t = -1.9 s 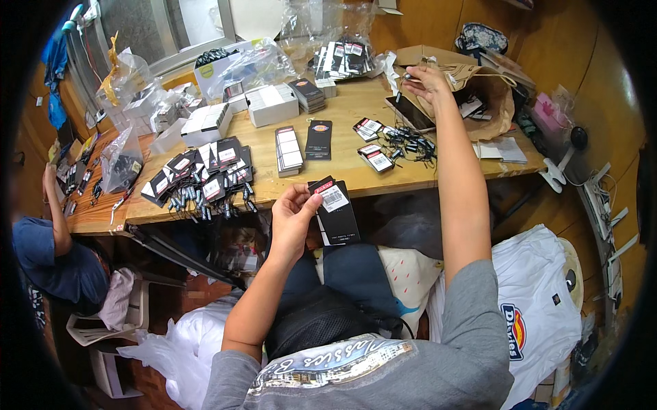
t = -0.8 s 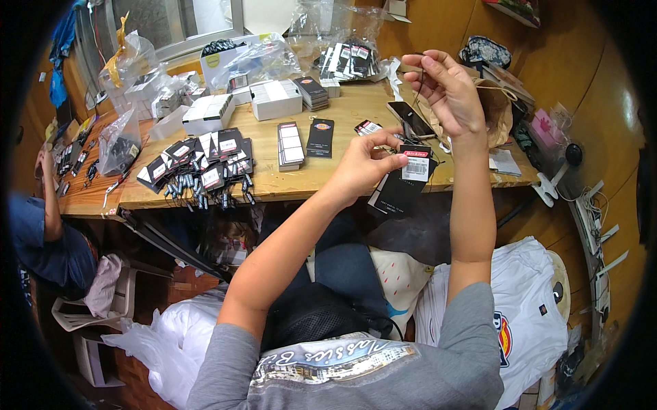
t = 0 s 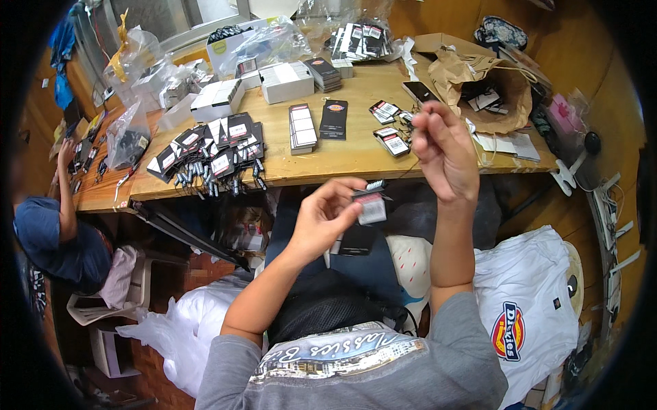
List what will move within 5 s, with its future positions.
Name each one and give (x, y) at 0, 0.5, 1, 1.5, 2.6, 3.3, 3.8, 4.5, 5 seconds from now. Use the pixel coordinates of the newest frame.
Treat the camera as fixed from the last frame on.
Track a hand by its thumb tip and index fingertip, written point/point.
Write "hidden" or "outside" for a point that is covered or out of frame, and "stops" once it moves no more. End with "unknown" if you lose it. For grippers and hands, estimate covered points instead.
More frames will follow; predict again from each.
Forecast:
bunch of black hang tags with barcode label: (364, 215) (325, 198) (340, 202) (322, 207) (326, 213) (296, 253) (313, 247) (306, 264) (319, 249)
black string with plastic lock: (395, 176) (364, 203) (354, 204) (358, 216) (351, 223) (305, 238) (334, 222) (335, 220) (335, 227)
left hand: (359, 207)/(353, 204) (330, 200)/(319, 181) (330, 213)/(334, 200) (318, 216)/(316, 197) (316, 220)/(322, 207) (291, 228)/(290, 230) (296, 212)/(302, 210) (326, 224)/(319, 207) (330, 224)/(328, 210)
right hand: (436, 117)/(428, 111) (350, 202)/(353, 201) (346, 204)/(351, 205) (342, 208)/(349, 209) (336, 213)/(341, 213) (311, 240)/(312, 233) (348, 222)/(346, 212) (346, 212)/(342, 208) (343, 222)/(339, 218)

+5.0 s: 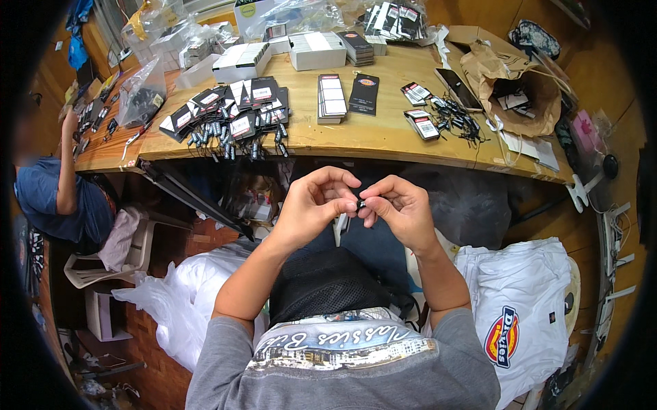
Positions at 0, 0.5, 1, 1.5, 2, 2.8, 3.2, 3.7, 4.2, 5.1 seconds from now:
bunch of black hang tags with barcode label: (342, 225) (333, 233) (298, 237) (255, 91) stops
black Dickies hang tag: (363, 93) (363, 93) (363, 93) (363, 93) (361, 97) (376, 84) (368, 96) (387, 136) (377, 155) (441, 160)
long white tag with red stripe: (332, 95) (332, 95) (332, 95) (332, 95) (330, 98) (372, 90) hidden hidden hidden hidden
small barcode label: hidden hidden hidden hidden hidden (416, 92) (423, 75) (390, 122) (379, 141) (452, 144)
black string with plastic lock: (360, 204) (334, 209) (337, 202) (223, 93) hidden hidden hidden hidden hidden hidden
black string with plastic lock: hidden hidden hidden hidden hidden hidden hidden (439, 122) (459, 78) (444, 82)
left hand: (355, 200)/(354, 184) (309, 128)/(344, 127) (270, 209)/(333, 228) (235, 91)/(236, 85) (334, 102)/(321, 71) (372, 64)/(368, 58) (361, 76)/(355, 74) (378, 115)/(371, 112) (366, 133)/(361, 129) (440, 129)/(436, 120)
right hand: (369, 199)/(365, 195) (336, 214)/(333, 207) (346, 192)/(343, 185) (321, 182)/(308, 160) (369, 99)/(377, 78) (394, 51)/(396, 57) (420, 73)/(428, 74) (440, 118)/(440, 114) (462, 73)/(460, 67) (456, 75)/(449, 61)

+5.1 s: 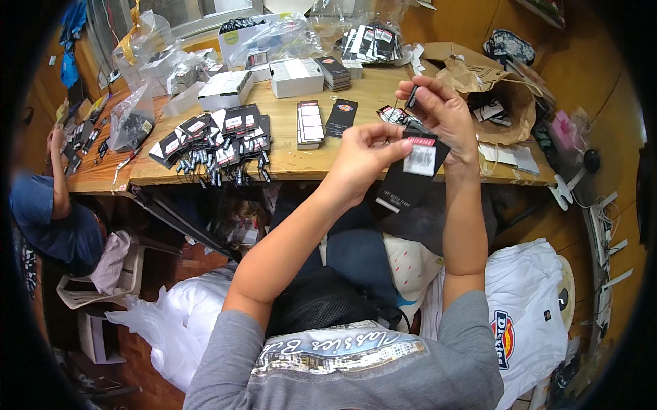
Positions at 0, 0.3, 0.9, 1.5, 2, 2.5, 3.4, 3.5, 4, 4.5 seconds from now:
black Dickies hang tag: (413, 172) (364, 212) (312, 212) (312, 196) (325, 193) (324, 192) (326, 199) (325, 200) (312, 215) (292, 218)
small barcode label: (420, 157) (373, 205) (311, 198) (323, 199) (333, 195) (329, 199) hidden hidden hidden hidden
black string with plastic lock: (411, 99) (410, 114) (368, 172) (344, 198) hidden hidden hidden hidden (324, 209) (341, 204)
left hand: (409, 144)/(405, 135) (368, 195)/(363, 186) (300, 194)/(299, 190) (319, 201)/(311, 188) (321, 210)/(328, 183) (319, 204)/(318, 184) (317, 202)/(321, 186) (317, 202)/(324, 185) (317, 206)/(320, 201) (274, 178)/(274, 184)
right hand: (422, 91)/(415, 79) (453, 77)/(445, 68) (373, 167)/(369, 162) (337, 198)/(340, 200) (344, 188)/(350, 187) (342, 196)/(349, 195) (338, 203)/(344, 199) (338, 202)/(344, 198) (329, 212)/(332, 208) (341, 207)/(338, 205)

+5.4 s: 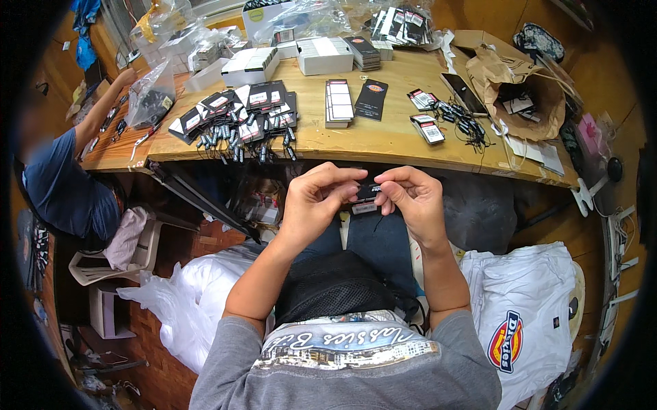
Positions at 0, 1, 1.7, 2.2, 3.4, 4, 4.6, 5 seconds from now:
black Dickies hang tag: (361, 206) (346, 210) (319, 225) (250, 133) (267, 94) stops
black Dickies hang tag: (371, 98) (371, 98) (371, 98) (371, 98) (385, 76) (388, 84) (388, 112) (403, 147)
small barcode label: hidden hidden hidden hidden (421, 100) (421, 100) (423, 78) (388, 133)
black string with plastic lock: (370, 190) (365, 195) (343, 187) (224, 123) hidden hidden hidden hidden
left hand: (358, 189)/(361, 173) (363, 190)/(363, 159) (318, 160)/(360, 183) (217, 131)/(216, 124) (338, 84)/(329, 66) (376, 55)/(373, 56) (369, 88)/(362, 94) (377, 120)/(370, 124)
right hand: (385, 184)/(377, 179) (375, 190)/(370, 186) (354, 181)/(350, 178) (317, 181)/(307, 170) (399, 57)/(400, 55) (394, 56)/(396, 56) (424, 76)/(430, 75) (398, 122)/(402, 124)

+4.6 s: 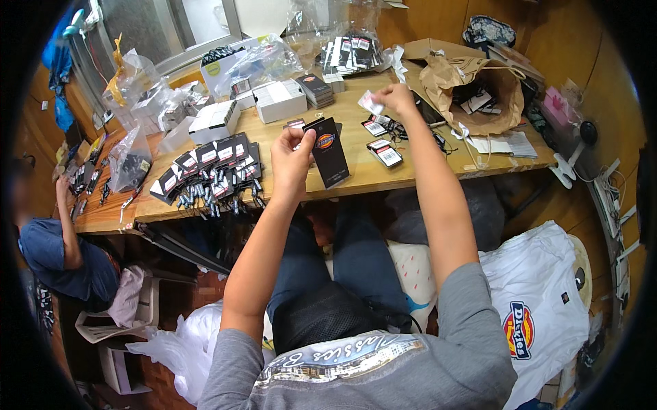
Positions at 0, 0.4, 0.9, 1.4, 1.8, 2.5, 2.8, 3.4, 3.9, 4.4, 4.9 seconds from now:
black Dickies hang tag: (327, 153) (348, 180) (340, 202) (337, 211) (342, 216) (367, 227) (362, 255) (322, 230) (308, 220) (321, 213) (308, 221)
small barcode label: (371, 102) (341, 167) (333, 189) (333, 196) (342, 201) (378, 217) (375, 246) (323, 209) (322, 216) hidden hidden
black string with plastic lock: hidden hidden (420, 135) (417, 133) (424, 102) (364, 177) (363, 204) (335, 220) (349, 235) hidden hidden
left hand: (314, 130)/(309, 136) (327, 158)/(322, 163) (317, 180)/(313, 183) (318, 189)/(315, 190) (326, 194)/(325, 191) (366, 210)/(365, 202) (366, 237)/(364, 231) (315, 214)/(314, 205) (315, 223)/(302, 211) (309, 225)/(317, 214) (306, 223)/(304, 207)
right hand: (371, 100)/(377, 98) (349, 155)/(354, 155) (422, 136)/(424, 134) (419, 136)/(421, 131) (424, 98)/(424, 92) (374, 160)/(372, 155) (383, 163)/(381, 157) (331, 214)/(330, 212) (331, 214)/(336, 214) (334, 215)/(342, 213) (329, 218)/(335, 217)

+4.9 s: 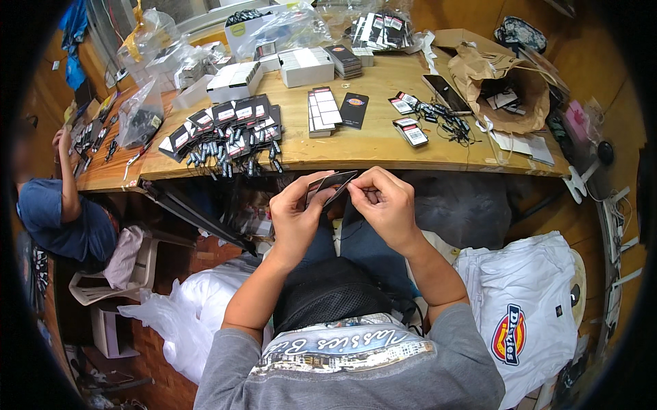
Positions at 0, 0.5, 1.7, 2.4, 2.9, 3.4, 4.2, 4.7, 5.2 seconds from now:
black Dickies hang tag: (335, 188) (342, 187) (324, 209) (338, 189) (351, 208) (351, 223) (357, 243) (346, 275) (292, 219)
long white tag with red stripe: hidden hidden hidden (304, 225) (327, 210) (338, 223) (357, 246) (337, 279) (286, 226)
small barcode label: hidden hidden hidden (346, 192) (365, 206) (358, 218) hidden hidden hidden
black string with plastic lock: hidden hidden hidden (354, 187) (369, 193) (369, 182) (358, 206) (338, 230) (334, 190)
left hand: (328, 191)/(329, 173) (328, 194)/(340, 180) (328, 195)/(331, 192) (308, 182)/(308, 181) (298, 171)/(303, 172) (357, 185)/(364, 171) (360, 211)/(350, 172) (314, 233)/(358, 211) (316, 228)/(354, 190)
right hand: (355, 188)/(362, 188) (351, 188)/(360, 187) (344, 201)/(355, 199) (363, 195)/(358, 191) (377, 193)/(373, 184) (381, 180)/(378, 173) (369, 200)/(363, 199) (353, 217)/(342, 216) (354, 180)/(343, 175)

